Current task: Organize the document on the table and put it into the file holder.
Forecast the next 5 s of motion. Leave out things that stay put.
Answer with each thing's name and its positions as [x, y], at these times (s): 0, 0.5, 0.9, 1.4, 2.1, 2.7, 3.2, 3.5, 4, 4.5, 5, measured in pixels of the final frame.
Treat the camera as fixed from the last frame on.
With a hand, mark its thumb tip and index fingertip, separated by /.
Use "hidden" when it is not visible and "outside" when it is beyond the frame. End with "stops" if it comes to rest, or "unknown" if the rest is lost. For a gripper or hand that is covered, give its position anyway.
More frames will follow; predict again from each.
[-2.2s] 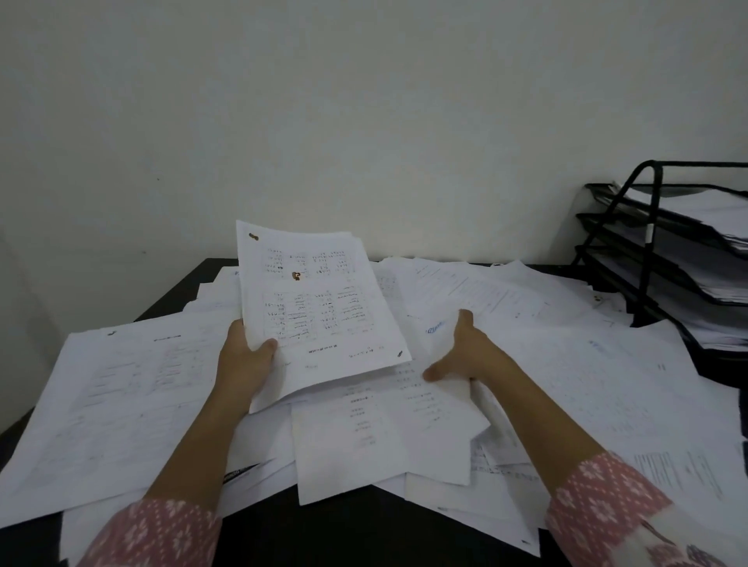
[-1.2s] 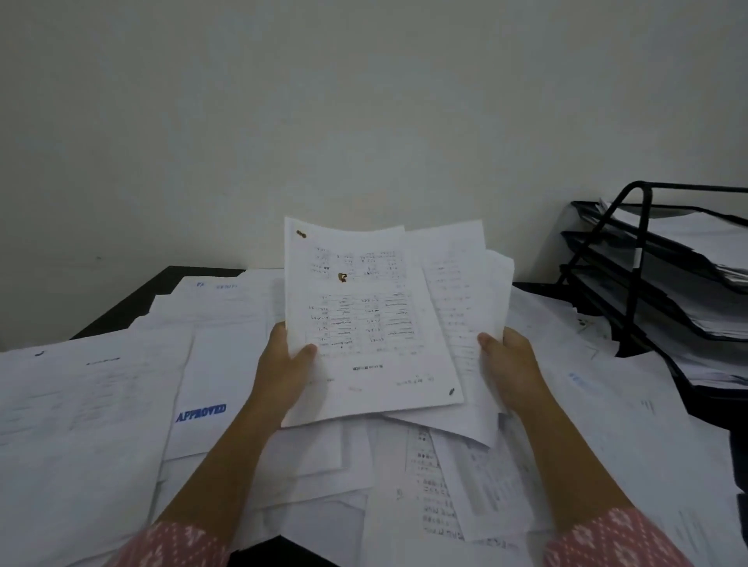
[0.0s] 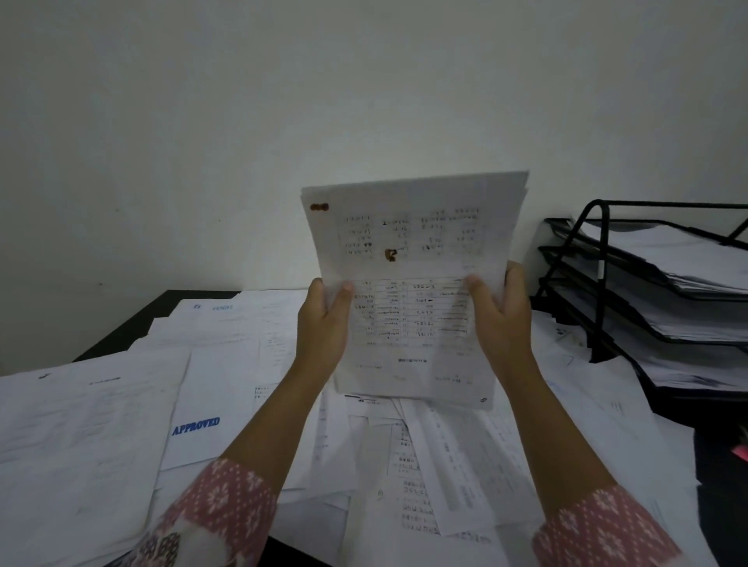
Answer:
paper stack with printed tables and rust spots: [414, 286] [422, 291] [430, 305] [558, 264] [704, 297] [722, 269] [697, 254] stops
left hand: [345, 277]/[345, 287] [356, 277]/[347, 272] [372, 286]/[367, 282] [502, 275]/[487, 260] [641, 297]/[649, 284] [690, 299]/[706, 303] [697, 270]/[681, 263] [708, 270]/[696, 257] [654, 276]/[647, 270] [451, 372]/[444, 361] [452, 385]/[440, 367]
right hand: [472, 273]/[483, 266] [485, 269]/[500, 256] [496, 291]/[503, 281] [667, 249]/[658, 242] outside outside outside outside [734, 269]/[728, 264] [513, 373]/[526, 369] [496, 391]/[517, 377]

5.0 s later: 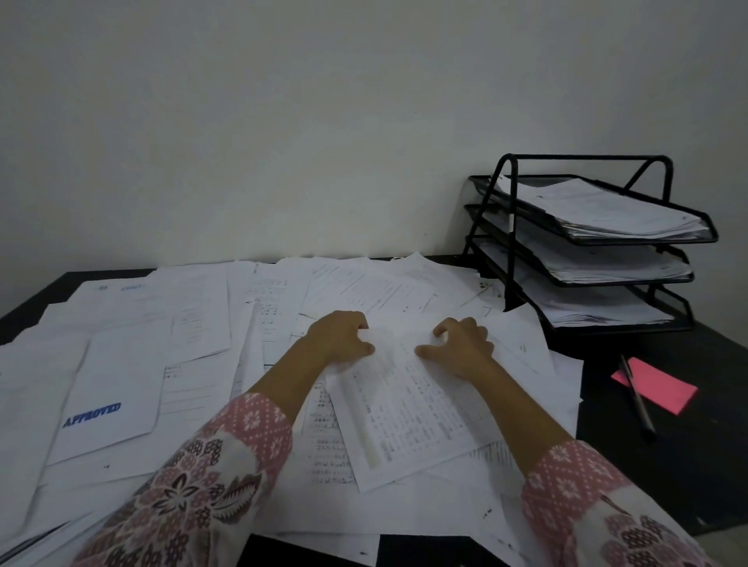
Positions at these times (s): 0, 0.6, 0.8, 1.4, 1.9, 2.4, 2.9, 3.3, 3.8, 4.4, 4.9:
handwritten paper stack with grey strip: [403, 403] [378, 314] [385, 314] [415, 310] [422, 321] [406, 318] [386, 313] [408, 324] [416, 325] [347, 312] [290, 327]
left hand: [374, 343]/[363, 328] [318, 332]/[322, 326] [320, 320]/[324, 317] [343, 344]/[336, 324] [333, 328]/[327, 306] [321, 346]/[329, 323] [313, 328]/[301, 314] [342, 307]/[322, 307] [358, 321]/[343, 312] [243, 308]/[249, 304] [57, 379]/[32, 393]
right hand: [416, 345]/[437, 330] [423, 308]/[457, 301] [438, 324]/[450, 317] [471, 319]/[474, 305] [479, 320]/[478, 298] [454, 296]/[446, 282] [410, 315]/[427, 309] [442, 312]/[458, 301] [457, 320]/[455, 317] [388, 316]/[394, 304] [331, 323]/[338, 318]

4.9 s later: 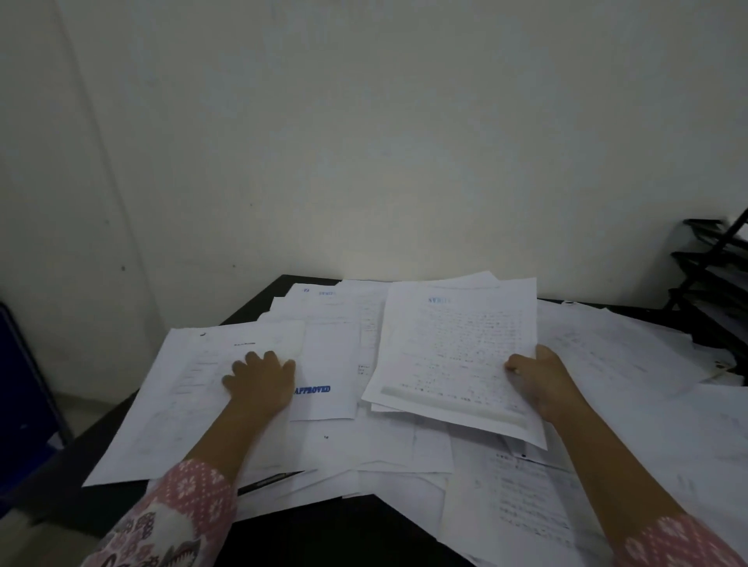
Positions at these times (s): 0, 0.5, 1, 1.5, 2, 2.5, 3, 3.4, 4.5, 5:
handwritten paper stack with grey strip: [458, 354] [438, 362] [396, 352] [367, 382] [399, 330] [458, 291] [464, 302] [472, 317] [430, 318] [422, 312]
left hand: [287, 357]/[268, 363] [278, 356]/[250, 348] [270, 359]/[244, 348] [306, 336]/[294, 354] [351, 312]/[333, 289] [400, 283]/[385, 264] [419, 308]/[396, 297] [410, 323]/[401, 300] [373, 338]/[366, 320] [367, 333]/[362, 316]
right hand: [509, 360]/[514, 356] [486, 366]/[488, 362] [446, 352]/[448, 344] [418, 363]/[421, 352] [442, 317]/[463, 318] [508, 286]/[521, 271] [523, 296]/[527, 287] [532, 310]/[528, 310] unknown

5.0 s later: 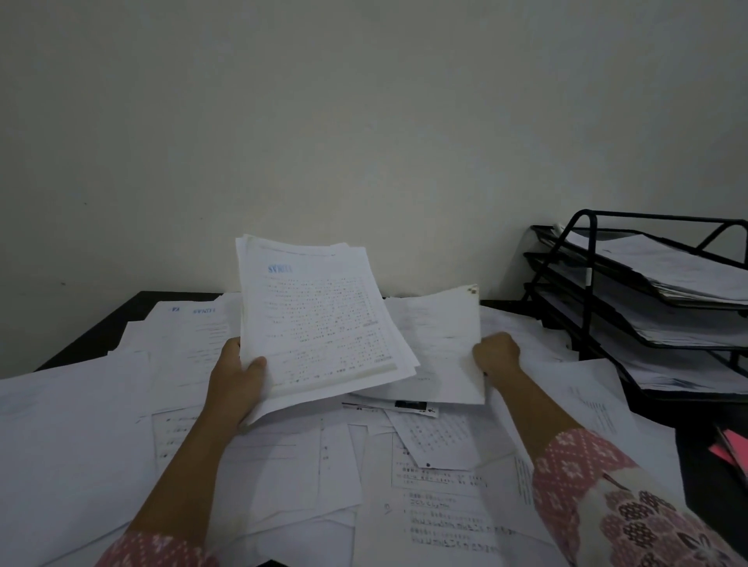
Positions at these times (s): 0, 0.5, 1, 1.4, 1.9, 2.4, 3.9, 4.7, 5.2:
handwritten paper stack with grey strip: [320, 325] [324, 330] [396, 350] [427, 366] [459, 278] [460, 293] [590, 390] [650, 330] [659, 330]
left hand: [259, 356]/[251, 336] [260, 360]/[249, 338] [333, 362]/[325, 338] [386, 371]/[368, 368] [428, 269]/[415, 266] [435, 276]/[425, 279] [587, 374]/[570, 357] [640, 356]/[635, 335] [674, 336]/[630, 315]
right hand: [486, 352]/[483, 351] [413, 368]/[433, 364] [475, 357]/[467, 352] [478, 358]/[481, 334] [537, 292]/[552, 270] [554, 281]/[554, 281] [736, 382]/[720, 372] outside outside

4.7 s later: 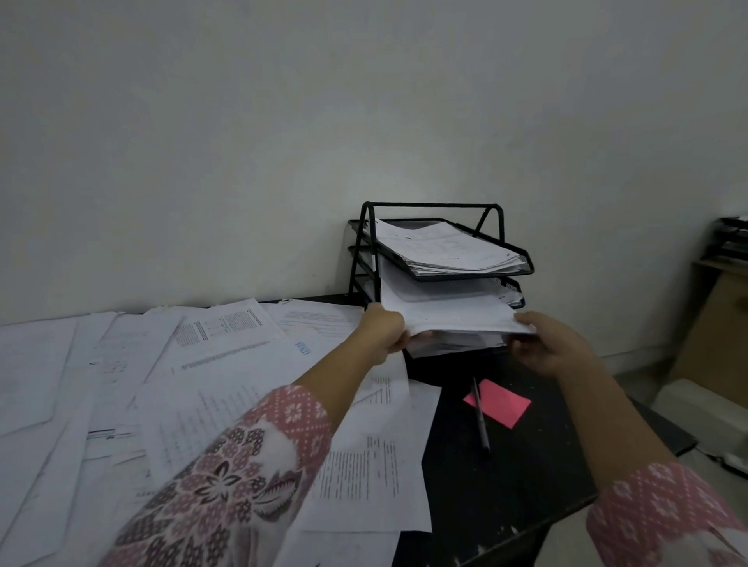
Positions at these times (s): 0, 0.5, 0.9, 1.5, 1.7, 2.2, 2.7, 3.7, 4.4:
handwritten paper stack with grey strip: [450, 304] [457, 303] [450, 298] [434, 298] [467, 296] stops
paper stack with blue LUNAS stamp: [222, 403] [222, 403] [222, 403] [222, 403] [222, 403] [222, 403] [216, 400] [101, 351] [36, 334]
left hand: [394, 330]/[399, 312] [419, 308]/[399, 294] [414, 324]/[401, 297] [390, 331]/[380, 293] [327, 350]/[321, 320] [213, 384]/[197, 364] [218, 382]/[200, 355] [82, 398]/[90, 374] [40, 396]/[41, 372]
right hand: [510, 319]/[509, 324] [494, 313]/[499, 311] [486, 292]/[492, 289] [448, 294]/[451, 284] [399, 309]/[405, 296] [278, 391]/[323, 370] [282, 389]/[321, 363] [270, 343]/[274, 349] [249, 369]/[282, 351]

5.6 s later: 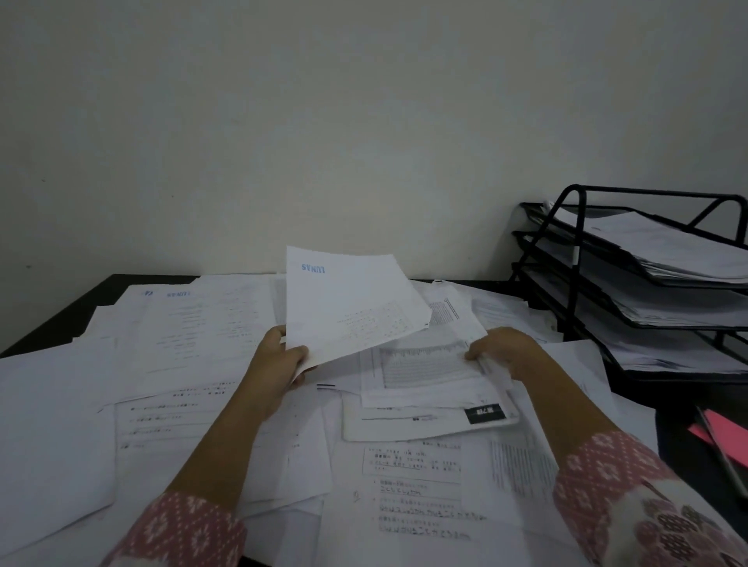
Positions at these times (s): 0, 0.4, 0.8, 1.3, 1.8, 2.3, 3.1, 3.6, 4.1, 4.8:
paper stack with blue LUNAS stamp: [348, 304] [460, 357] [514, 338] [597, 245] [629, 267] [647, 269] [653, 271] outside outside outside
left hand: [302, 349]/[300, 330] [365, 359]/[361, 341] [392, 329]/[351, 315] [408, 241]/[391, 234] [414, 229]/[395, 226] [415, 217]/[400, 222] [424, 263]/[419, 261] [502, 237]/[485, 228] [607, 264]/[594, 255] [657, 275]/[672, 257]
right hand: [464, 359]/[475, 355] [465, 328]/[481, 352] [496, 329]/[495, 309] [531, 272]/[537, 256] [541, 243]/[552, 235] [563, 238]/[572, 234] [545, 271]/[554, 255] [648, 248]/[646, 246] outside outside

